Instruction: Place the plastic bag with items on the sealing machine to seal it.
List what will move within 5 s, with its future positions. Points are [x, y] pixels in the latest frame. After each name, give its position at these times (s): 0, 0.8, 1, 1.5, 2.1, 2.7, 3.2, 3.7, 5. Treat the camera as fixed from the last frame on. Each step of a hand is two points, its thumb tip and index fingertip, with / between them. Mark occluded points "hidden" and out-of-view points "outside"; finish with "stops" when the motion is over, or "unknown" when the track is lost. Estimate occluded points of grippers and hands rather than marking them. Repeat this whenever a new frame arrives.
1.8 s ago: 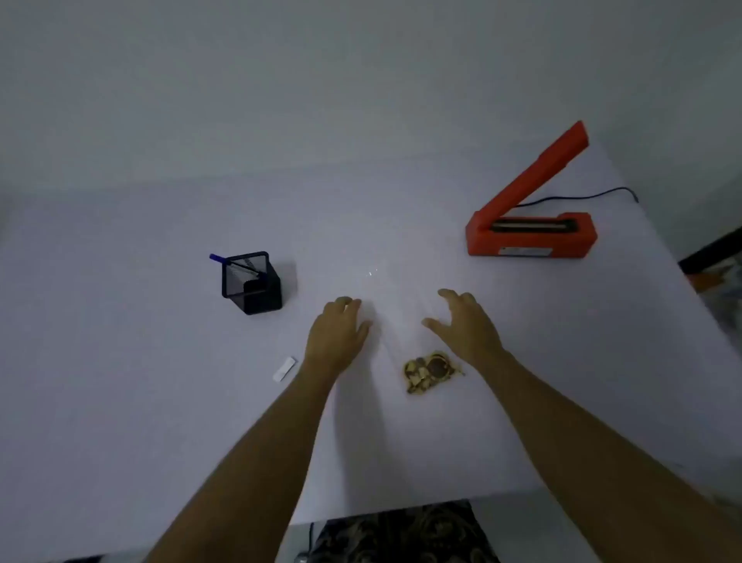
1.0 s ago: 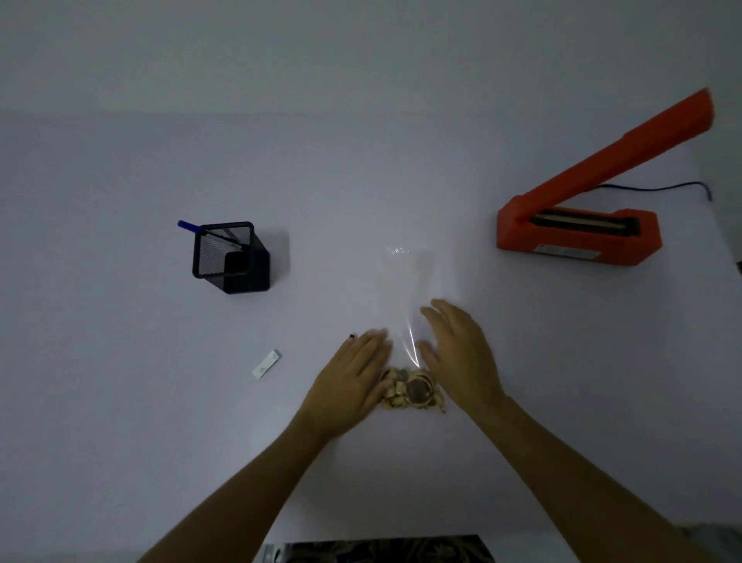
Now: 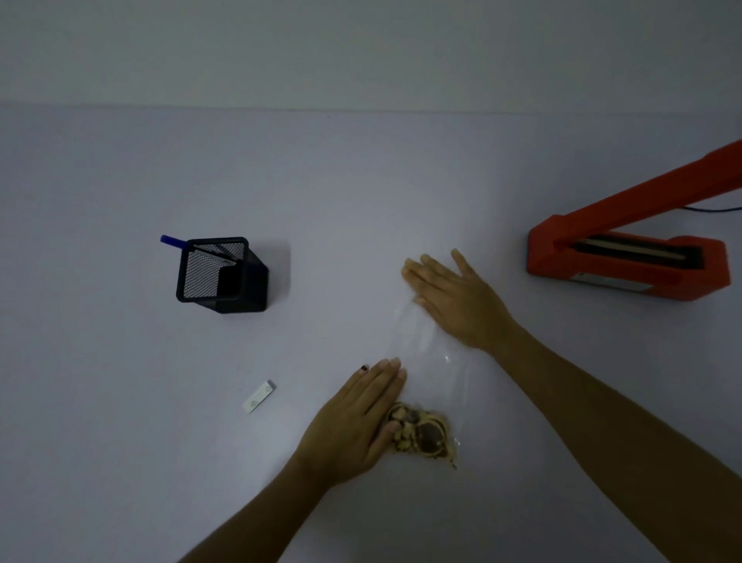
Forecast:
clear plastic bag of snacks: [428, 371] [416, 368] [416, 366] [417, 367] [415, 360] [409, 347] [411, 340] [415, 350] [408, 339]
left hand: [396, 415]/[399, 371] [397, 417]/[402, 371] [397, 415]/[403, 370] [395, 415]/[399, 371] [404, 422]/[407, 374] [425, 417]/[421, 367] [422, 416]/[420, 365] [422, 425]/[421, 373] [417, 397]/[409, 347]
right hand: [421, 291]/[413, 272] [428, 340]/[418, 313] [432, 317]/[420, 293] [445, 374]/[430, 347] [441, 368]/[428, 340] [453, 355]/[435, 323] [441, 334]/[417, 302] [441, 271]/[417, 248] [434, 364]/[437, 364]

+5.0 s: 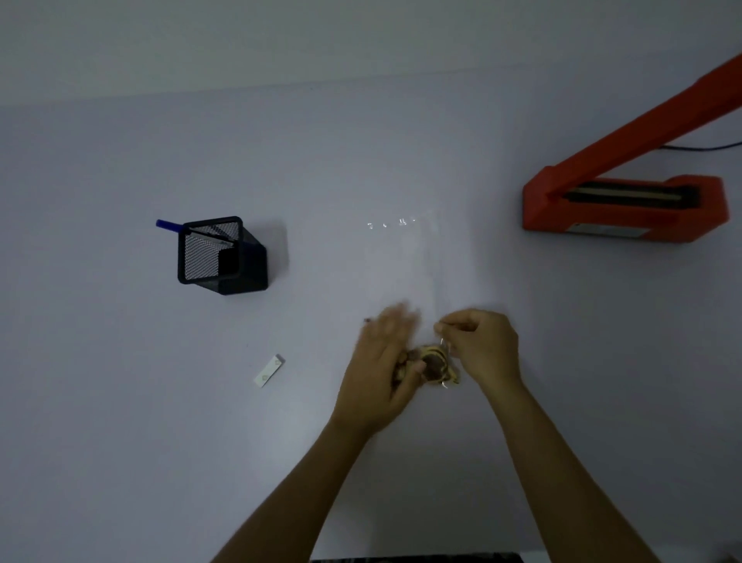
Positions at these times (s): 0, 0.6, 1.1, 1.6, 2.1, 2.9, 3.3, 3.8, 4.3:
clear plastic bag of snacks: [408, 302] [422, 294] [442, 327] [668, 407] [663, 291] [621, 275] stops
left hand: [420, 356]/[410, 309] [386, 305]/[389, 312] [383, 310]/[399, 319] [625, 306]/[612, 322] [615, 238]/[614, 251] [580, 219]/[588, 239] [584, 214]/[593, 236] stops
right hand: [436, 325]/[439, 325] [445, 316]/[445, 318] [475, 348]/[462, 346] [716, 424]/[695, 422] [691, 315]/[681, 317] [640, 305]/[629, 306] [650, 299]/[637, 306] [641, 304]/[635, 306] outside

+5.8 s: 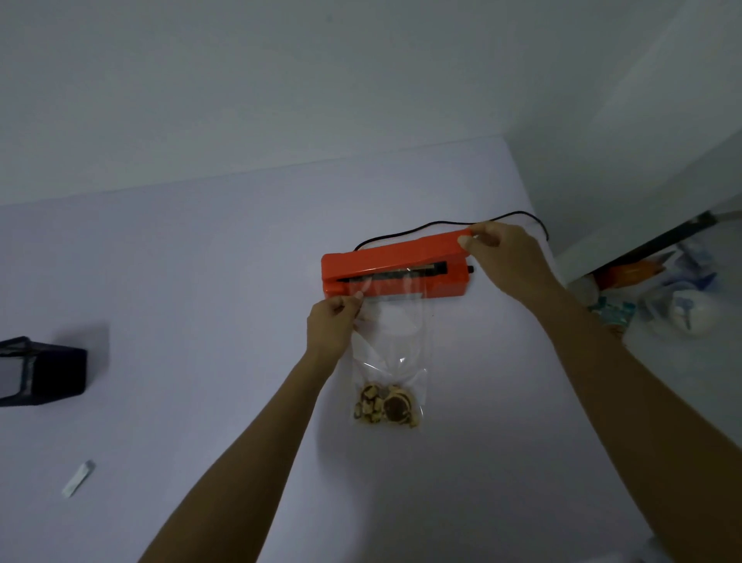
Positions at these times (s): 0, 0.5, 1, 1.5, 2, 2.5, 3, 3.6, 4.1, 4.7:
right hand: [464, 235]/[463, 234] [464, 240]/[459, 246] [459, 245]/[460, 245] [460, 245]/[459, 244] [458, 247]/[458, 245] [456, 249]/[457, 249] [457, 252]/[458, 251] [457, 252]/[457, 252] [456, 254]/[457, 254] [452, 212]/[471, 230]

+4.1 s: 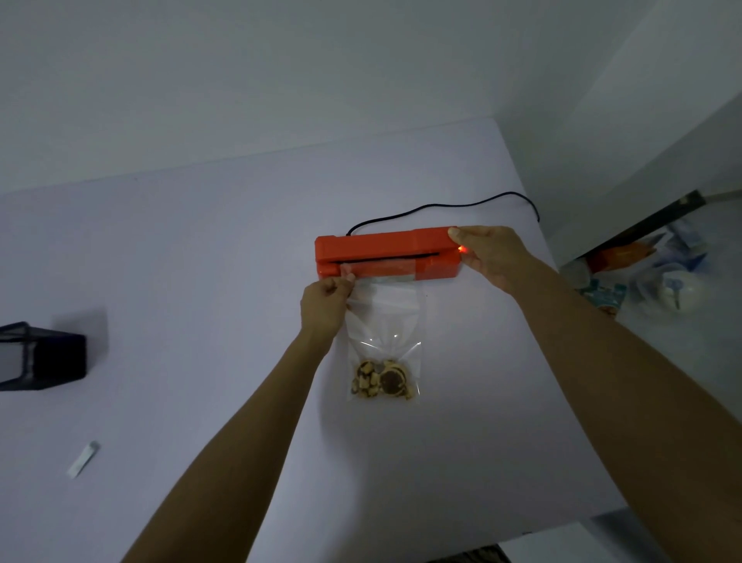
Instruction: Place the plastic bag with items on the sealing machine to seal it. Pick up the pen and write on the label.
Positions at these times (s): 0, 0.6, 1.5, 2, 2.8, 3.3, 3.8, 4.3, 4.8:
clear plastic bag of snacks: [385, 330] [385, 326] [381, 323] [382, 322] [390, 335] [340, 381] [212, 424] [223, 417] [226, 420]
red heat sealer with hinged arm: [388, 245] [386, 227] [329, 210] stops
left hand: [349, 269]/[351, 298] [348, 273]/[356, 293] [346, 278]/[355, 288] [349, 277]/[359, 284] [383, 345]/[381, 344] [333, 406]/[339, 403] [202, 468]/[209, 464] [211, 459]/[196, 457] [208, 454]/[194, 447]
right hand: [448, 233]/[449, 233] [443, 189]/[461, 207] [415, 296]/[420, 313] [402, 291]/[400, 284] [430, 294]/[425, 289] [370, 321]/[367, 312] [241, 371]/[248, 363] [247, 375]/[261, 368] [243, 366]/[266, 367]

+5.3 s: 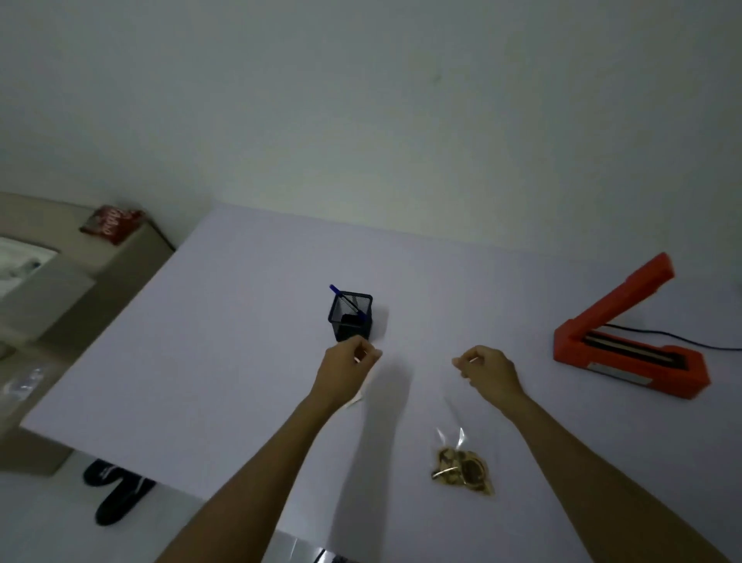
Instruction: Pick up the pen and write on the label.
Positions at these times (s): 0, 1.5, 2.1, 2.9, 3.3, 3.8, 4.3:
blue marker pen: [347, 300] [374, 252] [395, 268] [454, 268] [424, 300] [410, 330] [415, 362]
small blue pen cap: hidden [333, 254] hidden hidden [312, 347] [312, 360] [312, 361]
left hand: [378, 350]/[372, 360] [338, 258]/[344, 249] [358, 276]/[354, 285] [300, 303]/[305, 316] [313, 347]/[311, 348] [318, 359]/[309, 348] [357, 397]/[366, 382]
right hand: [453, 361]/[460, 369] [352, 245]/[351, 248] [368, 264]/[368, 274] [432, 264]/[435, 272] [400, 297]/[391, 296] [387, 324]/[382, 324] [393, 353]/[389, 354]

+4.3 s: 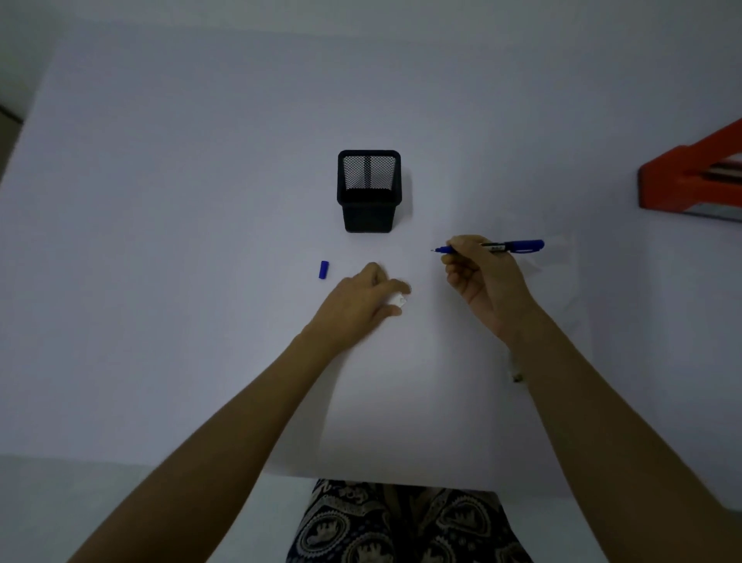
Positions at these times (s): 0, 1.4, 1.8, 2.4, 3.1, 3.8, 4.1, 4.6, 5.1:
blue marker pen: [489, 247] [504, 252] [473, 238] [447, 240] [439, 232] [453, 249] [428, 243] [423, 249] [422, 250]
small white label: [395, 303] [419, 271] [409, 274] [396, 273] [396, 283] [398, 279] [393, 282] stops
left hand: [400, 306]/[406, 283] [412, 272]/[409, 272] [396, 286]/[400, 281] [396, 289]/[389, 282] [402, 289]/[387, 275] [379, 301]/[391, 283] [370, 298]/[387, 283] stops
right hand: [453, 240]/[449, 242] [466, 242]/[458, 239] [422, 252]/[425, 251] [400, 253]/[406, 251] [394, 231]/[401, 239] [402, 244]/[413, 260] [394, 247]/[404, 269] stops

